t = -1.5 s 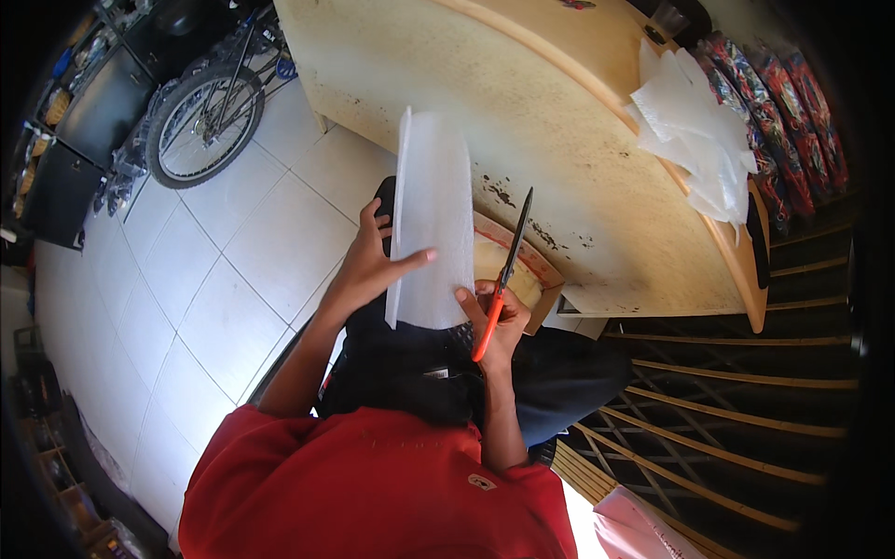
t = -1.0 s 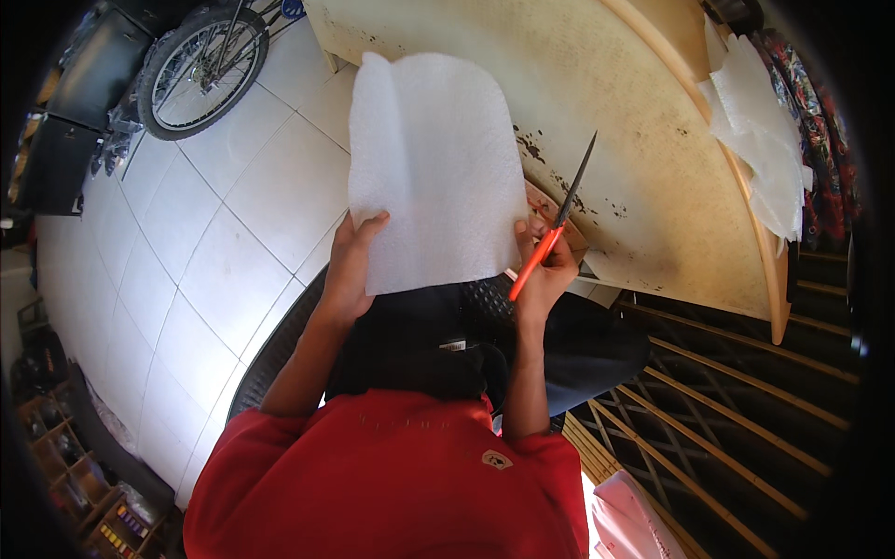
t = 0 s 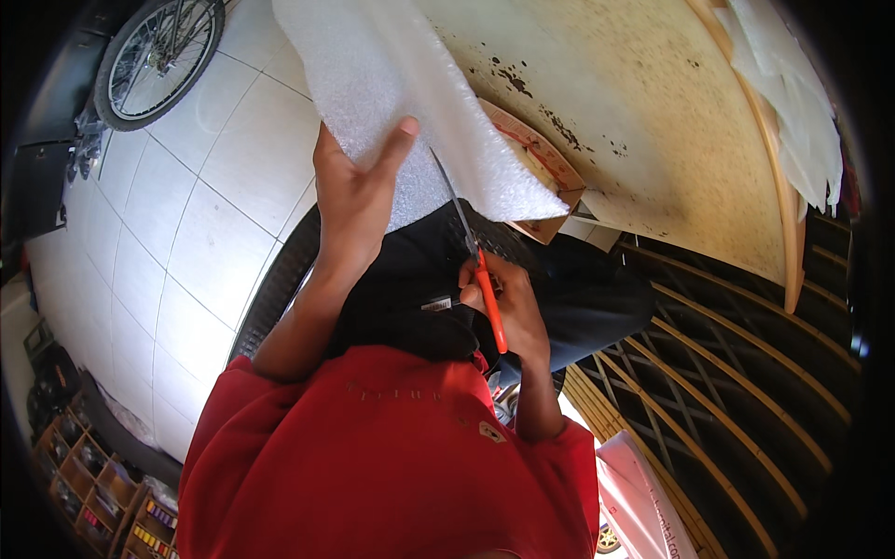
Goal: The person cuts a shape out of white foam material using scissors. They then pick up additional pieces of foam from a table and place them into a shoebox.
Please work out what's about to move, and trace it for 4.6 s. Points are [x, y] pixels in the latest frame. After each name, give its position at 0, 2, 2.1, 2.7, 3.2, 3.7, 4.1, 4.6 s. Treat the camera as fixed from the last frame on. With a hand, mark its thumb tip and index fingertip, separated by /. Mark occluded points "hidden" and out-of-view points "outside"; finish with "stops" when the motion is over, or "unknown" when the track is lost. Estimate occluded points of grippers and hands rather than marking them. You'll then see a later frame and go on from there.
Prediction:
orange-handled scissors: [477, 252] [494, 246] [495, 246] [498, 264] [509, 315] [511, 281] [511, 203] [507, 205]
white foam sheet: [413, 105] [460, 112] [452, 112] [420, 146] [441, 126] [467, 122] [561, 129] [567, 122]
left hand: [414, 128]/[381, 97] [427, 146]/[410, 123] [426, 147]/[409, 124] [457, 195]/[441, 153] [458, 178]/[442, 130] [490, 204]/[471, 143] [498, 180]/[482, 161] [493, 147]/[472, 118]
right hand: [447, 298]/[474, 283] [453, 299]/[496, 277] [455, 301]/[496, 277] [454, 266]/[491, 219] [468, 242]/[481, 219] [484, 231]/[488, 208] [471, 226]/[494, 207] [463, 235]/[499, 201]

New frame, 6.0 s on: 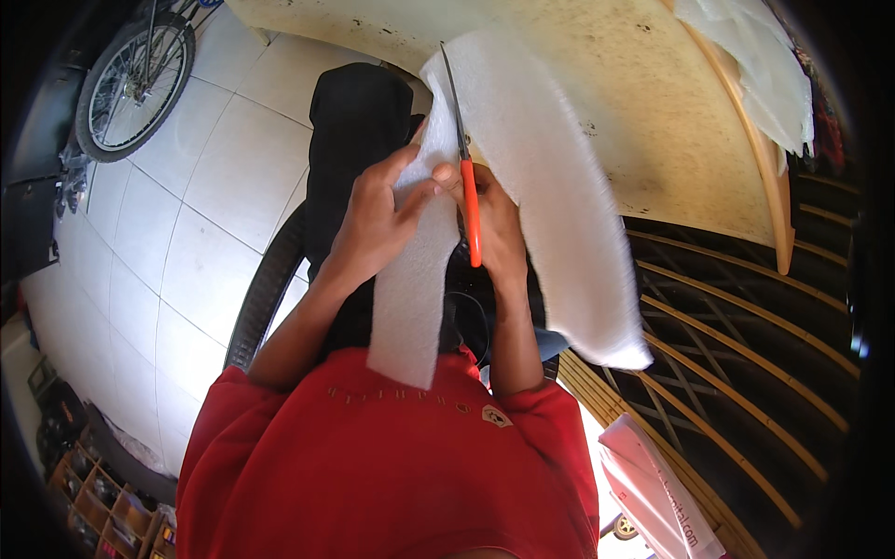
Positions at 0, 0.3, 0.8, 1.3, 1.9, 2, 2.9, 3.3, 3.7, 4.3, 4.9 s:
orange-handled scissors: [464, 157] [454, 165] [437, 153] [466, 168] [500, 228] [495, 223] [490, 226] [512, 232] [470, 183] [458, 269] [450, 251]
white foam sheet: [552, 182] [535, 145] [480, 139] [442, 126] [442, 126] [442, 126] [443, 128] [485, 124] [370, 130] [319, 73] [394, 97]
white foam strip: [417, 259] [409, 238] [392, 258] [375, 277] hidden hidden hidden hidden hidden hidden hidden
left hand: [437, 178]/[427, 155] [418, 138]/[405, 126] [408, 152]/[408, 149] [423, 207]/[414, 176] unknown
right hand: [432, 169]/[455, 183] [417, 184]/[455, 210] [419, 162]/[438, 204] [433, 185]/[437, 197] [487, 230]/[474, 237] [486, 226]/[471, 232] [509, 242]/[459, 249] [504, 236]/[482, 232] [431, 198]/[434, 199] [428, 306]/[442, 283] [427, 274]/[445, 287]

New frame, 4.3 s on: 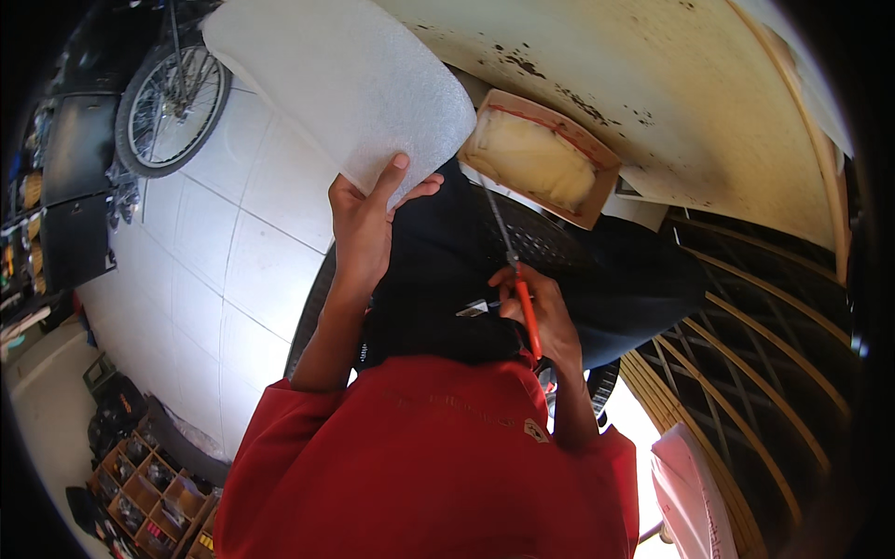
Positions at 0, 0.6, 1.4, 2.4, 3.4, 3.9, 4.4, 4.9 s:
orange-handled scissors: [516, 273] [507, 254] [506, 232] [499, 224] [495, 195] [489, 216] [504, 147] [572, 224]
white foam sheet: [350, 84] [431, 99] [464, 105] [471, 136] [528, 148] [536, 187] [566, 196] [566, 196]
white foam strip: hidden hidden hidden hidden [456, 252] [466, 275] [461, 253] [516, 221]
left hand: [402, 153]/[407, 148] [475, 198]/[470, 199] [479, 194]/[472, 190] [474, 175]/[469, 180] [472, 189]/[467, 190] [457, 146]/[455, 157] [463, 174]/[458, 174] [514, 214]/[506, 202]
right hand: [485, 313]/[500, 285] [483, 281]/[503, 291] [472, 263]/[502, 265] [471, 251]/[505, 248] [468, 217]/[497, 228] [460, 241]/[496, 229] [489, 150]/[491, 193] [540, 225]/[540, 235]

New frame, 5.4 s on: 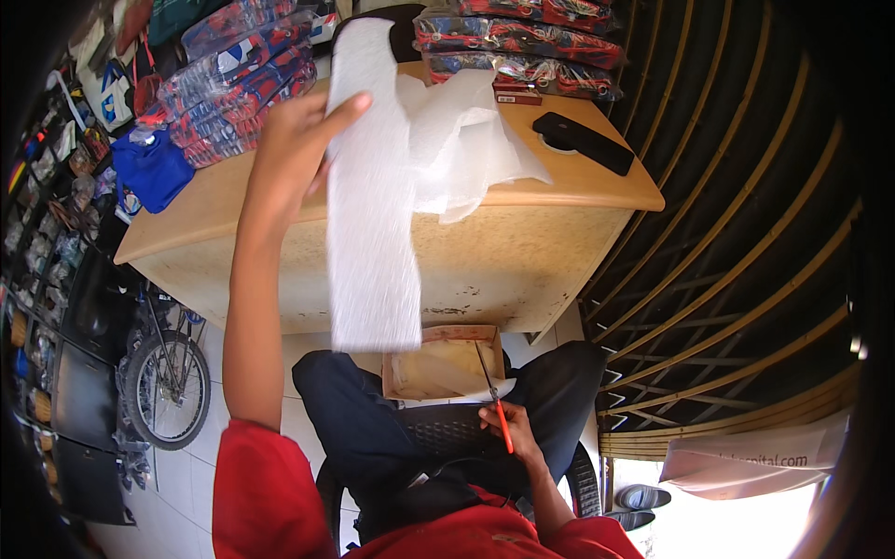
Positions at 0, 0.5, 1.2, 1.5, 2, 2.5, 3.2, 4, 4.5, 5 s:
orange-handled scissors: [495, 397] [532, 417] [570, 418] [574, 421] [567, 414] [569, 423] [495, 369] [475, 404] [459, 390] [460, 393]
white foam sheet: [447, 382] [447, 382] [478, 384] [302, 382] [301, 95] [489, 279] [423, 381] [359, 369] [373, 384] [372, 384]
left hand: [368, 100]/[356, 123] [255, 254]/[280, 278] [457, 394]/[468, 374] [285, 395]/[283, 352] outside [321, 302]/[353, 215] [434, 394]/[424, 377] [412, 343]/[413, 343] [431, 366]/[427, 363] [431, 364]/[425, 363]
right hand: [482, 411]/[484, 418] [534, 422]/[512, 442] [586, 428]/[549, 450] [588, 432]/[553, 453] [580, 421]/[548, 445] [579, 443]/[537, 450] [463, 380]/[467, 380] [457, 412]/[480, 423] [447, 393]/[466, 419] [448, 396]/[470, 423]

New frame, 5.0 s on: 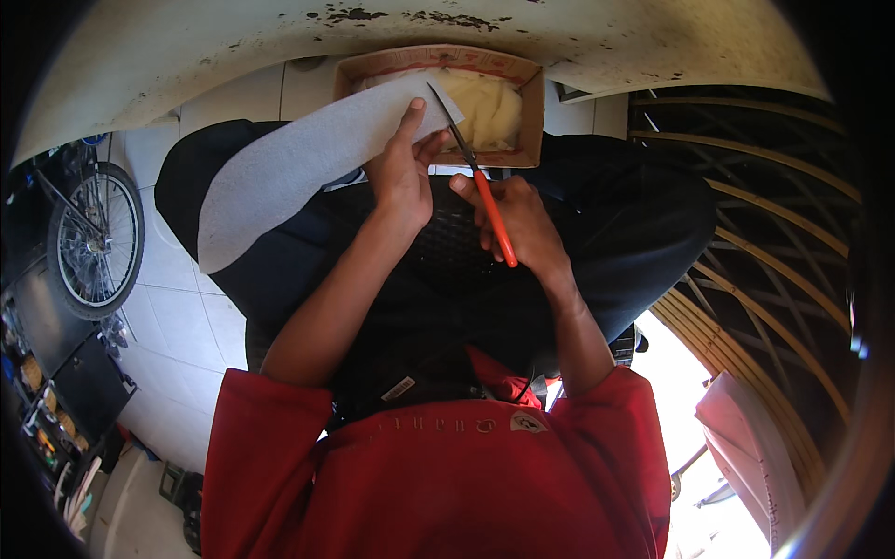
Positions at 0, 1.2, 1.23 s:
orange-handled scissors: [475, 170] [473, 136] [473, 139]
white foam sheet: [308, 154] [312, 124] [310, 124]
left hand: [423, 108]/[411, 105] [408, 95]/[392, 94] [407, 92]/[390, 91]
right hand: [454, 178]/[484, 225] [455, 140]/[486, 185] [455, 144]/[487, 188]

